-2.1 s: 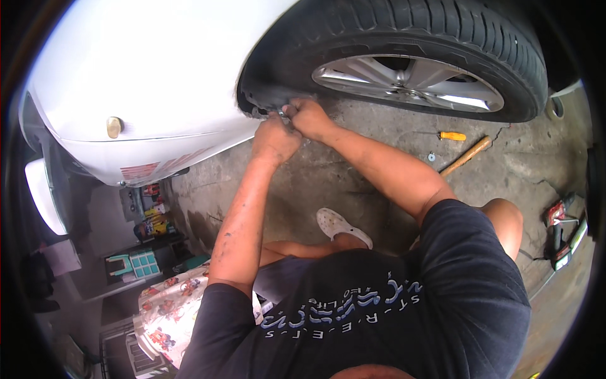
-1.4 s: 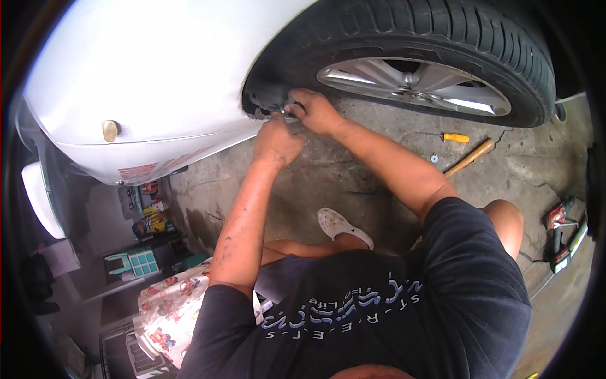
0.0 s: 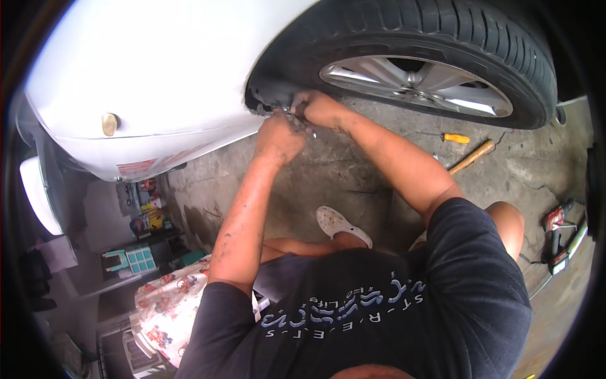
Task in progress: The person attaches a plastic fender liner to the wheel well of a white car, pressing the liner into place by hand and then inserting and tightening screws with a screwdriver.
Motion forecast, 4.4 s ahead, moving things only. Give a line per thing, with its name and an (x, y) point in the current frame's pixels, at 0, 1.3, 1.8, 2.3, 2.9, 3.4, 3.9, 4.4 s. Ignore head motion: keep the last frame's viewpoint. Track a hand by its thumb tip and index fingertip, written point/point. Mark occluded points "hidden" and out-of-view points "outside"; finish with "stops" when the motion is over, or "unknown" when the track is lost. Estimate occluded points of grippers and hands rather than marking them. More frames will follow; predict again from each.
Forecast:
small metal socket wrench: (295, 117) (294, 106) (287, 102) (271, 114) (268, 108) (275, 125) (280, 121) hidden
left hand: (302, 128)/(279, 115) (278, 203)/(273, 198) (256, 165)/(241, 156) (249, 126)/(240, 124) (258, 117)/(243, 126) (257, 115)/(242, 124) (259, 118)/(243, 126) (304, 132)/(270, 113)
right hand: (291, 105)/(293, 109) (302, 114)/(288, 102) (279, 119)/(273, 100) (260, 121)/(266, 101) (275, 112)/(276, 104) (275, 125)/(269, 103) (285, 128)/(275, 104) (409, 138)/(411, 135)

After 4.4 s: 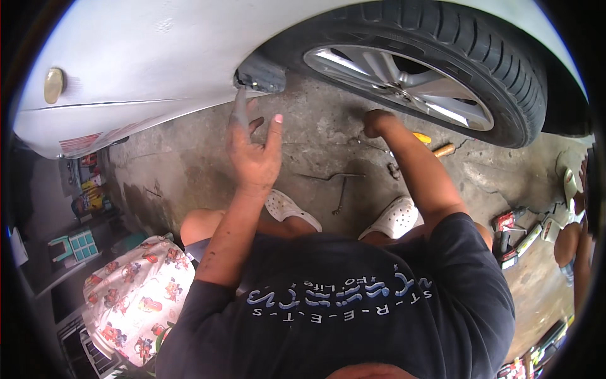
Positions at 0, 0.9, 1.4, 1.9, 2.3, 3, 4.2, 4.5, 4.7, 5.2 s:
yellow-handled screwdriver: (420, 137) (390, 76) (386, 73) (385, 76) (388, 78) (397, 80) (393, 78) (384, 74) (382, 65) (390, 86)
left hand: (276, 115)/(241, 89) (293, 112)/(239, 82) (295, 112)/(243, 75) (289, 111)/(239, 71) (288, 107)/(238, 64) (284, 99)/(238, 58) (262, 105)/(230, 64) (271, 99)/(232, 63) (276, 97)/(236, 62) (288, 100)/(235, 65)
right hand: (370, 130)/(371, 128) (270, 79)/(268, 77) (272, 78)/(272, 77) (272, 77)/(275, 77) (270, 72)/(273, 76) (263, 76)/(270, 78) (256, 105)/(263, 89) (257, 96)/(259, 85) (259, 89)/(261, 81) (268, 83)/(264, 75)

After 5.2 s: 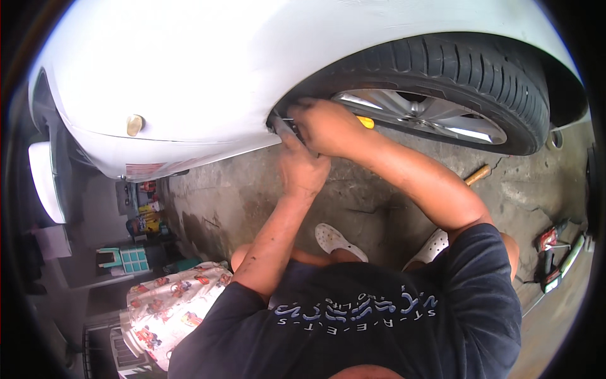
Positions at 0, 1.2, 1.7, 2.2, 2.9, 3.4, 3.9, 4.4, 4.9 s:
yellow-handled screwdriver: (352, 121) hidden hidden (343, 119) (332, 119) (326, 116) (329, 121) (334, 119) (336, 117)
left hand: (322, 139)/(274, 112) (308, 153)/(279, 117) (306, 154)/(273, 113) (321, 146)/(278, 115) (289, 119)/(295, 110) (318, 149)/(284, 133) (327, 136)/(280, 118) (321, 135)/(286, 113) (317, 134)/(294, 109)
right hand: (301, 126)/(299, 119) (297, 124)/(291, 120) (292, 123)/(292, 123) (302, 126)/(294, 119) (309, 131)/(298, 108) (324, 120)/(325, 109) (329, 125)/(329, 117) (333, 123)/(339, 121) (336, 126)/(344, 111)

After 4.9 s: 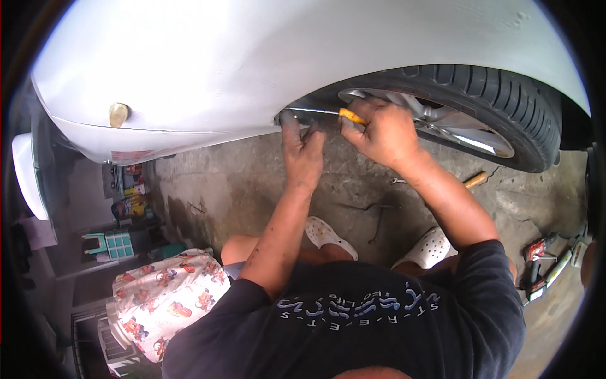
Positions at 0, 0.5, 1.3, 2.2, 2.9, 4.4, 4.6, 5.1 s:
yellow-handled screwdriver: (345, 114) (341, 113) (324, 112) (318, 114) (320, 112) (357, 107) (360, 110) (363, 108)
right hand: (344, 124)/(353, 108) (336, 120)/(357, 118) (328, 124)/(321, 111) (313, 115)/(306, 117) (305, 112)/(309, 114) (304, 117)/(312, 111) (305, 118)/(314, 112) (319, 114)/(313, 106)

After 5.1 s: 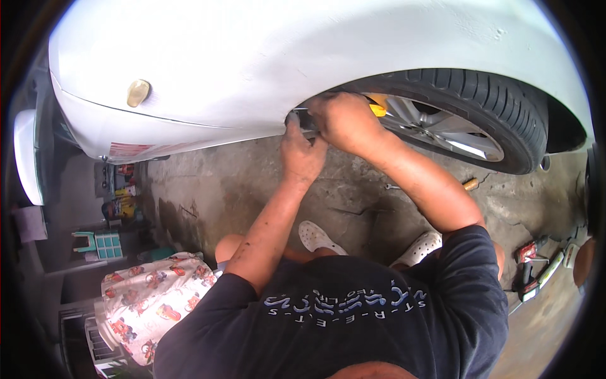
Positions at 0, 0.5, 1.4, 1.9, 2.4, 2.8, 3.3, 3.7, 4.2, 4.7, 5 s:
yellow-handled screwdriver: (365, 111) (377, 119) (369, 115) (370, 124) (437, 159) (439, 168) (441, 179) stops
left hand: (328, 125)/(302, 103) (326, 124)/(307, 113) (322, 124)/(303, 106) (325, 124)/(307, 106) (335, 141)/(297, 112) (316, 169)/(310, 152) (318, 170)/(314, 157) (319, 177)/(315, 163) (334, 177)/(328, 165) (333, 183)/(328, 170) (334, 186)/(332, 174)
right hand: (322, 116)/(317, 109) (320, 124)/(318, 119) (310, 121)/(309, 114) (315, 122)/(316, 117) (408, 150)/(408, 142) (422, 174)/(421, 172) (431, 171)/(426, 163) (430, 164)/(427, 157) (426, 180)/(434, 168) (412, 175)/(423, 174) (416, 182)/(418, 180)

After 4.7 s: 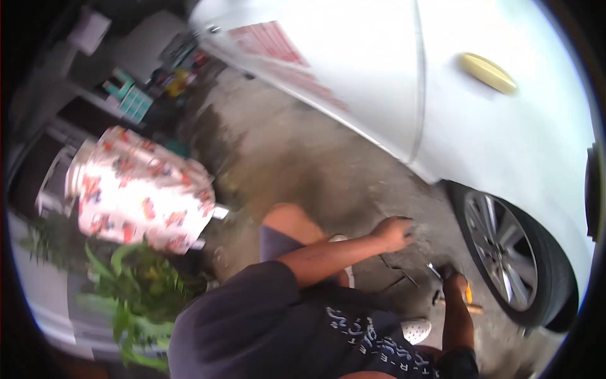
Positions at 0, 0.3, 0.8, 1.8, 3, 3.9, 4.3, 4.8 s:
small metal socket wrench: hidden hidden (411, 222) (409, 216) (468, 195) (456, 172) stops
left hand: (406, 234)/(409, 220) (400, 235)/(404, 224) (408, 219)/(409, 220) (408, 207)/(409, 208) (421, 174)/(420, 160) (429, 169)/(419, 161) (430, 165)/(421, 161) (436, 172)/(427, 164)
right hand: (445, 268)/(451, 273) (444, 276)/(445, 275) (416, 228)/(419, 225) (419, 218)/(412, 222) (466, 192)/(467, 186) (460, 177)/(463, 167) (456, 178)/(459, 166) (450, 175)/(461, 167)

